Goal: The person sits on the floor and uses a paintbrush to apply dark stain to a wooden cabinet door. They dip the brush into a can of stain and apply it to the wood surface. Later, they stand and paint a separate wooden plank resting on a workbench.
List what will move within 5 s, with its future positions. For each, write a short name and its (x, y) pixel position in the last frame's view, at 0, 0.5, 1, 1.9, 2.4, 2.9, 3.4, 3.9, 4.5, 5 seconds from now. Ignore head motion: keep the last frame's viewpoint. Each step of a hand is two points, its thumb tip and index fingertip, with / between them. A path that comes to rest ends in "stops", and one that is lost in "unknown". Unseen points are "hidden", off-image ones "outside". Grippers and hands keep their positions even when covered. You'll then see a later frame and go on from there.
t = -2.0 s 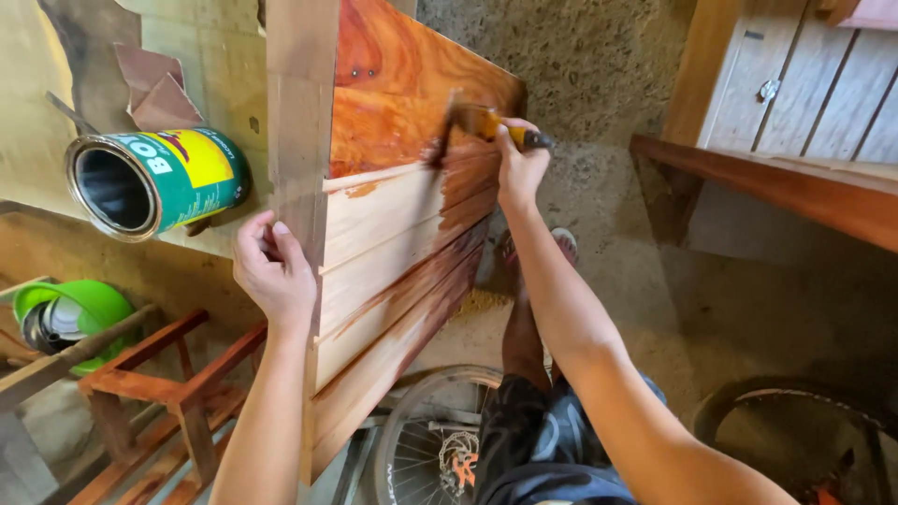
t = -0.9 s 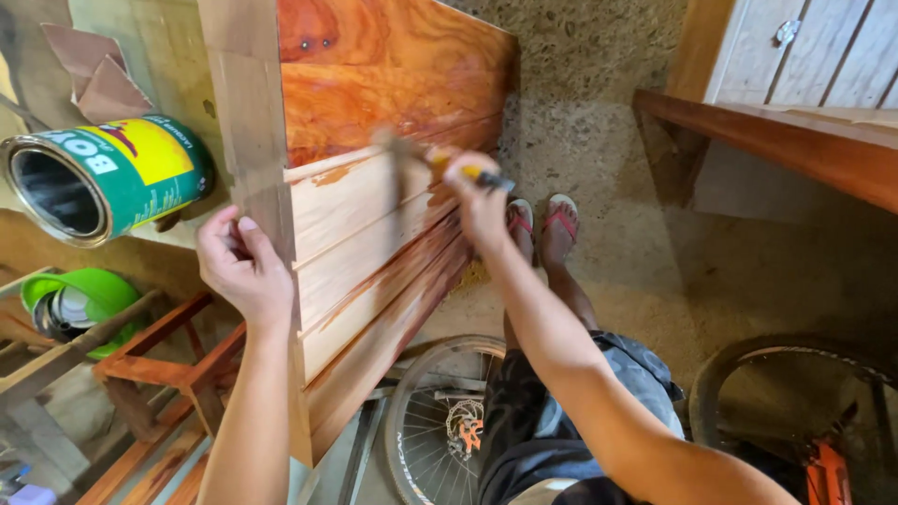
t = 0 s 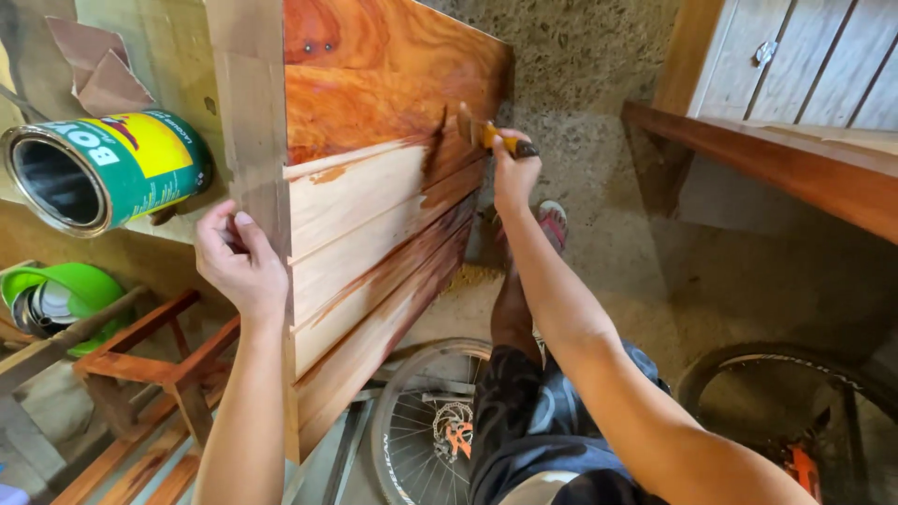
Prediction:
paintbrush with orange handle and black tip: (491, 136) (544, 250) (593, 188) outside outside outside (381, 100) (465, 220) (432, 171) (431, 166)
left hand: (239, 217)/(233, 208) (233, 216)/(225, 203) (223, 250)/(216, 238) (134, 381)/(80, 334) (132, 266)/(60, 222) (111, 282)/(44, 238) outside outside (223, 270)/(226, 265) (225, 272)/(226, 268)
right hand: (492, 139)/(498, 135) (544, 243)/(552, 245) (605, 175)/(612, 176) outside outside outside (396, 101)/(410, 84) (479, 223)/(486, 207) (439, 175)/(438, 169) (439, 174)/(440, 169)

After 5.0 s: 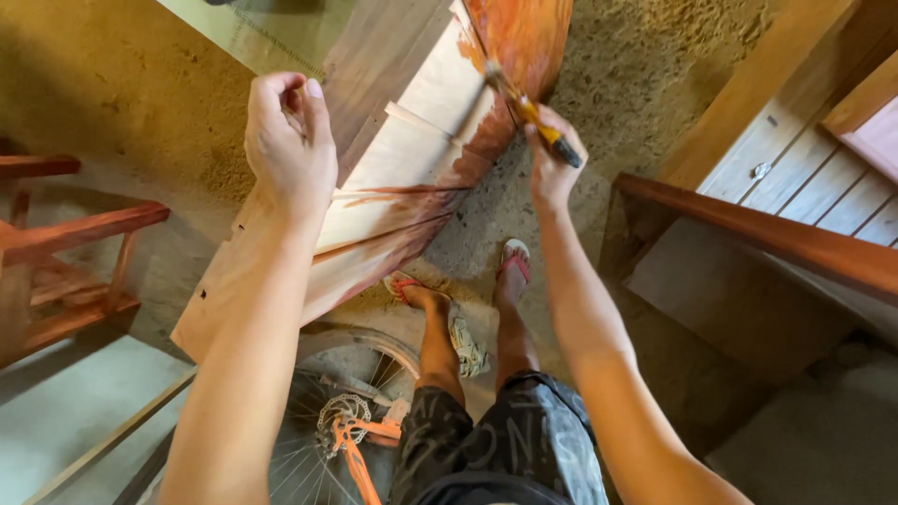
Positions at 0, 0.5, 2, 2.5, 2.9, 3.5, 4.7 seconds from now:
paintbrush with orange handle and black tip: (529, 112) (547, 78) (563, 34) (582, 8) outside (570, 33) (557, 62)
left hand: (309, 84)/(303, 84) (311, 86)/(303, 85) (308, 84)/(301, 81) (313, 84)/(305, 84) (310, 91)/(305, 88) (308, 89)/(300, 85) (304, 102)/(296, 96)
right hand: (530, 125)/(538, 119) (549, 99)/(561, 93) (573, 49)/(588, 25) (588, 6)/outside outside (574, 11)/(594, 25) (570, 45)/(581, 59)

